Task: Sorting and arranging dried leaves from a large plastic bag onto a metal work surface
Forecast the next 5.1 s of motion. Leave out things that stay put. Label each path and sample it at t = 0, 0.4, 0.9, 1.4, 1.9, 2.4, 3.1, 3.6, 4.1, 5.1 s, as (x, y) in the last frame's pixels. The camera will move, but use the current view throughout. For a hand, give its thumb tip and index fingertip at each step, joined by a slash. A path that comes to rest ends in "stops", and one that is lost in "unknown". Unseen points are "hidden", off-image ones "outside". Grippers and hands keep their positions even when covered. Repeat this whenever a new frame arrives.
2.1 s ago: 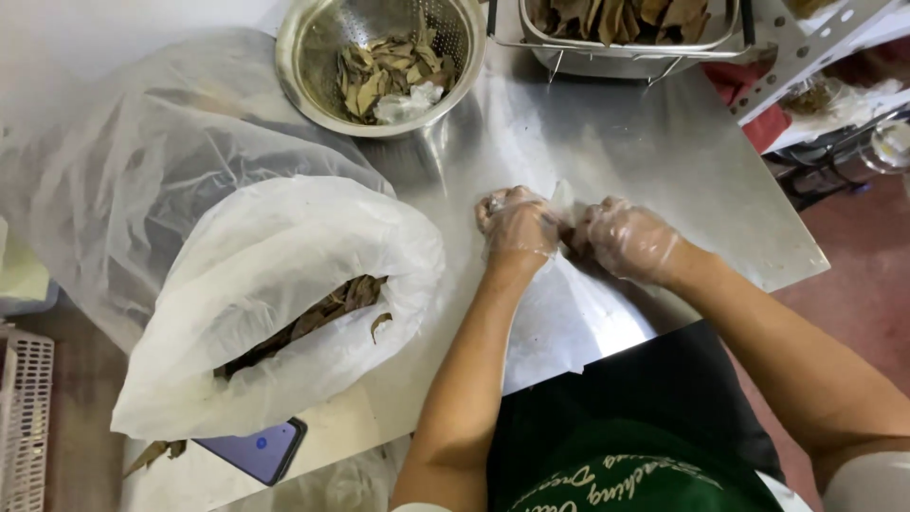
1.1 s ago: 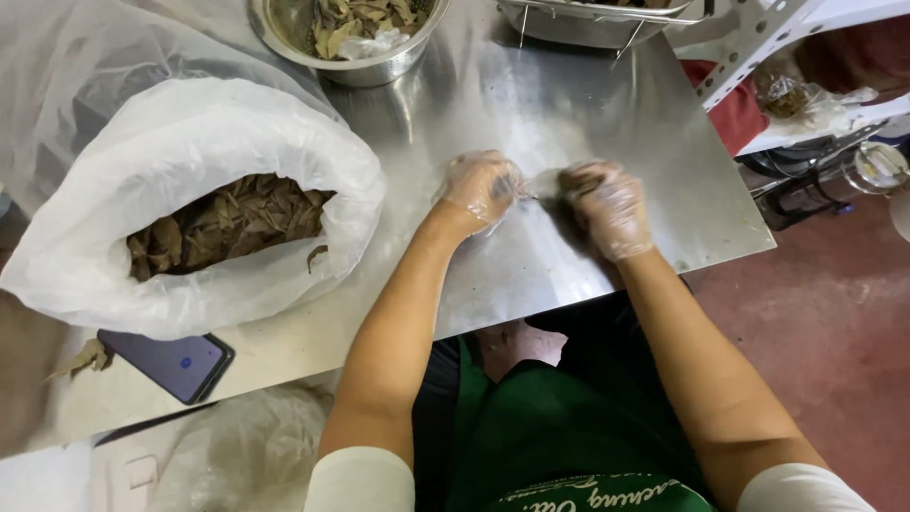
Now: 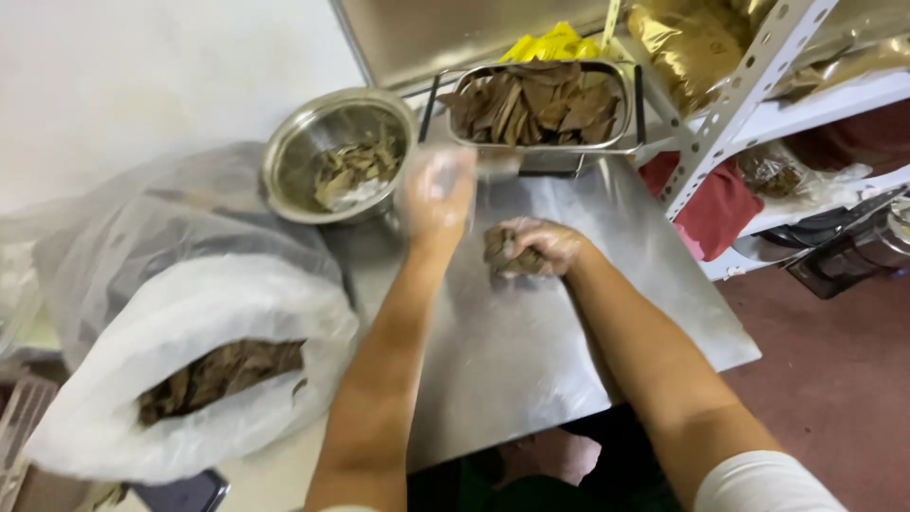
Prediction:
crumpled brown cloth: (512, 252) (509, 260) (509, 263) (507, 264) (507, 271) (507, 267) (507, 263) (515, 254) (525, 229) (529, 230)
rectangular metal basket of leaves: (540, 108) (540, 108) (519, 124) (498, 133) (505, 137) stops
yellow plastic bag: (555, 46) (555, 46) (555, 46) (555, 46) (592, 48) (555, 53) (555, 71) stops
left hand: (480, 159)/(463, 157) (538, 119)/(538, 99) (488, 159)/(493, 159) (447, 101)/(460, 109) (582, 60)/(568, 60) (573, 104)/(578, 96) (520, 32)/(522, 35) (471, 146)/(465, 152) (270, 403)/(275, 377) (256, 331)/(256, 378)
right hand: (509, 256)/(490, 238) (513, 270)/(487, 252) (511, 275)/(485, 261) (508, 287)/(486, 268) (516, 277)/(489, 265) (504, 278)/(493, 268) (509, 271)/(485, 257) (534, 268)/(504, 259) (521, 224)/(528, 217) (527, 225)/(518, 205)

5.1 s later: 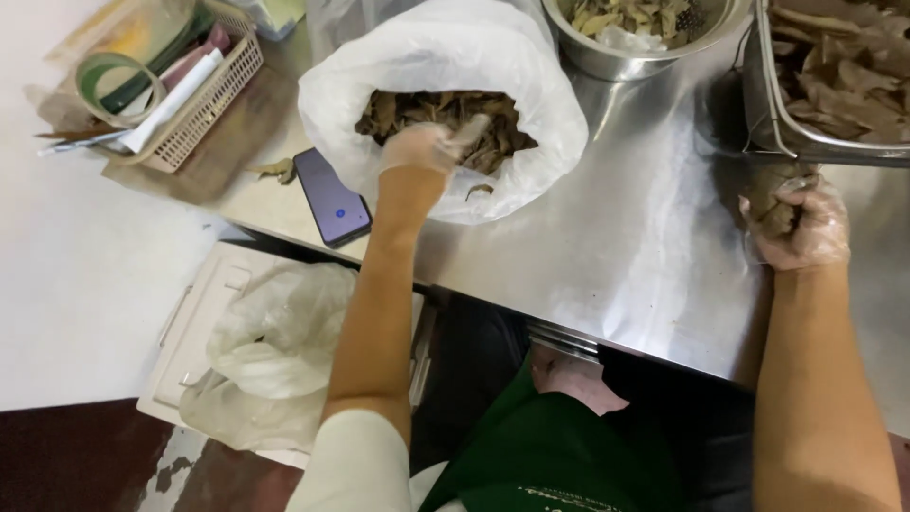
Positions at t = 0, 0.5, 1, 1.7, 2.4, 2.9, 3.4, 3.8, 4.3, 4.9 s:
crumpled brown cloth: (775, 203) (780, 201) (772, 204) (789, 198) (759, 208) (751, 204) (725, 246) (765, 206) (676, 217) (691, 234)
long dried brown leaf: hidden hidden hidden hidden (634, 194) (710, 196) (694, 199) (680, 201) (652, 214) (656, 234)
left hand: (482, 128)/(447, 172) (507, 121)/(506, 123) (547, 95)/(538, 95) (512, 104)/(498, 111) (576, 196)/(571, 200) (673, 202)/(667, 206) (690, 209)/(697, 206) (675, 200)/(661, 212) (642, 211)/(640, 205) (653, 197)/(656, 200)
right hand: (779, 198)/(789, 171) (780, 198)/(790, 170) (772, 199)/(782, 167) (767, 190)/(775, 192) (755, 184)/(759, 185) (745, 177)/(737, 168) (722, 206)/(715, 221) (750, 183)/(755, 182) (661, 221)/(664, 214) (676, 247)/(680, 224)

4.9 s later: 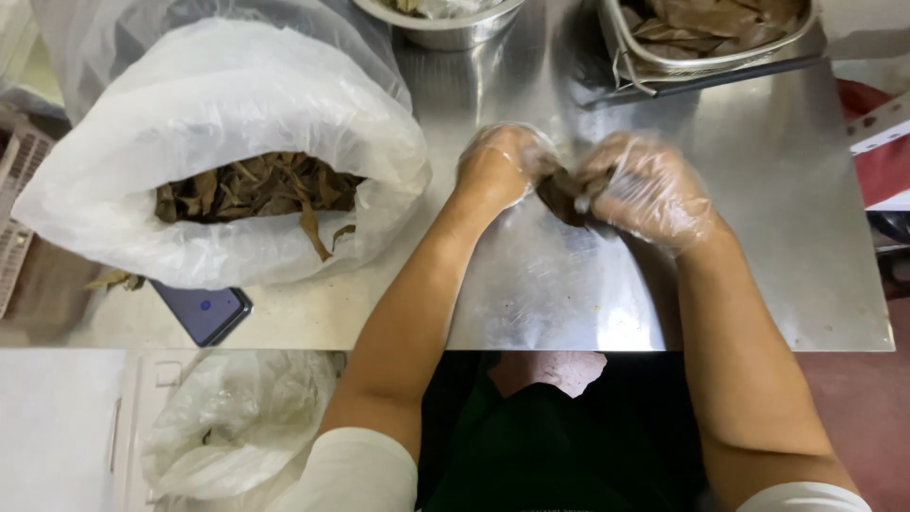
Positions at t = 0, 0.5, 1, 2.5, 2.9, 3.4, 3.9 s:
crumpled brown cloth: (594, 189) (572, 239) (551, 205) (556, 159) (560, 141) (575, 158) (606, 152)
long dried brown leaf: (560, 198) (560, 197) (539, 194) (555, 204) (550, 180) (557, 209) (557, 162)
left hand: (545, 157)/(551, 158) (556, 163)/(559, 165) (551, 171)/(555, 171) (559, 264)/(568, 257) (545, 221)/(552, 224) (525, 197)/(518, 204) (538, 146)/(532, 142)
right hand: (583, 207)/(579, 182) (587, 253)/(561, 245) (558, 225)/(548, 204) (554, 169)/(556, 160) (559, 161)/(562, 154) (576, 183)/(554, 147) (609, 161)/(570, 134)

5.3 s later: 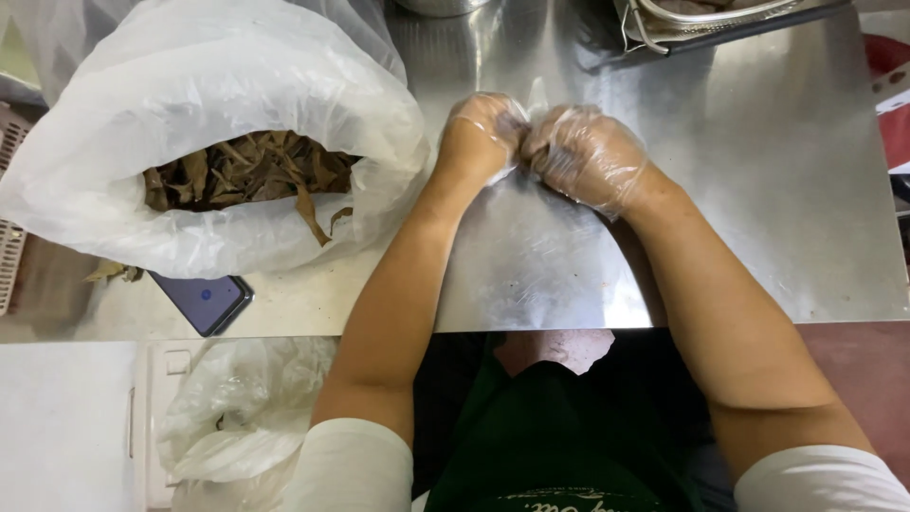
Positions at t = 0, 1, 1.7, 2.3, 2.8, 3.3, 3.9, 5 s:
crumpled brown cloth: (537, 148) (607, 174) (631, 162) (625, 169) (623, 168) (612, 108) (596, 124) (601, 121)
dried brown leaf: hidden hidden hidden hidden (304, 248) (557, 99) (567, 137) (576, 136)
left hand: (526, 129)/(529, 127) outside (331, 240)/(328, 230) (203, 27)/(199, 17) (322, 279)/(298, 236) (584, 109)/(567, 106) (573, 111)/(565, 107) (568, 126)/(563, 112)
right hand: (523, 163)/(521, 146) (608, 185)/(576, 161) (642, 169)/(609, 148) (634, 175)/(608, 158) (625, 173)/(598, 146) (606, 85)/(595, 66) (570, 118)/(581, 84) (584, 112)/(593, 84)

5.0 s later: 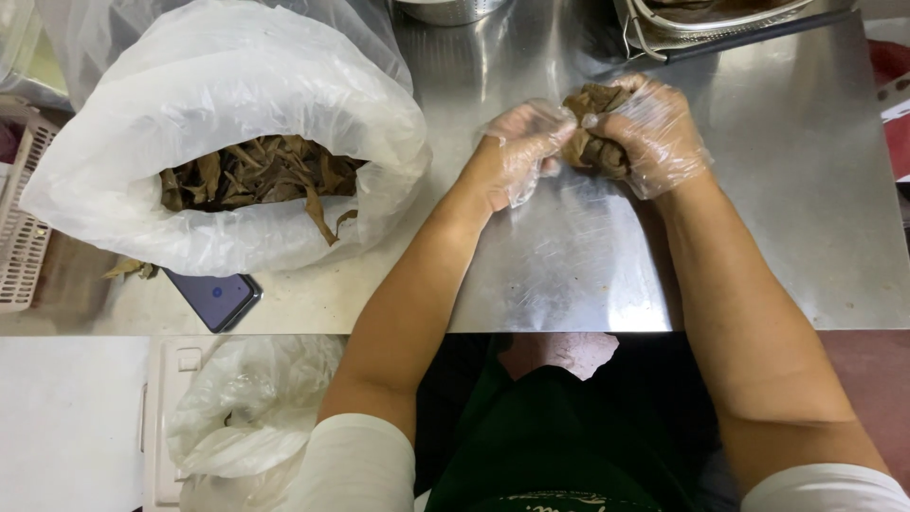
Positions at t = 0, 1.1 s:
crumpled brown cloth: (600, 131) (564, 147)
dried brown leaf: (576, 145) (549, 174)
left hand: (569, 136)/(564, 122) (539, 164)/(523, 146)
right hand: (584, 123)/(592, 96) (556, 165)/(571, 144)

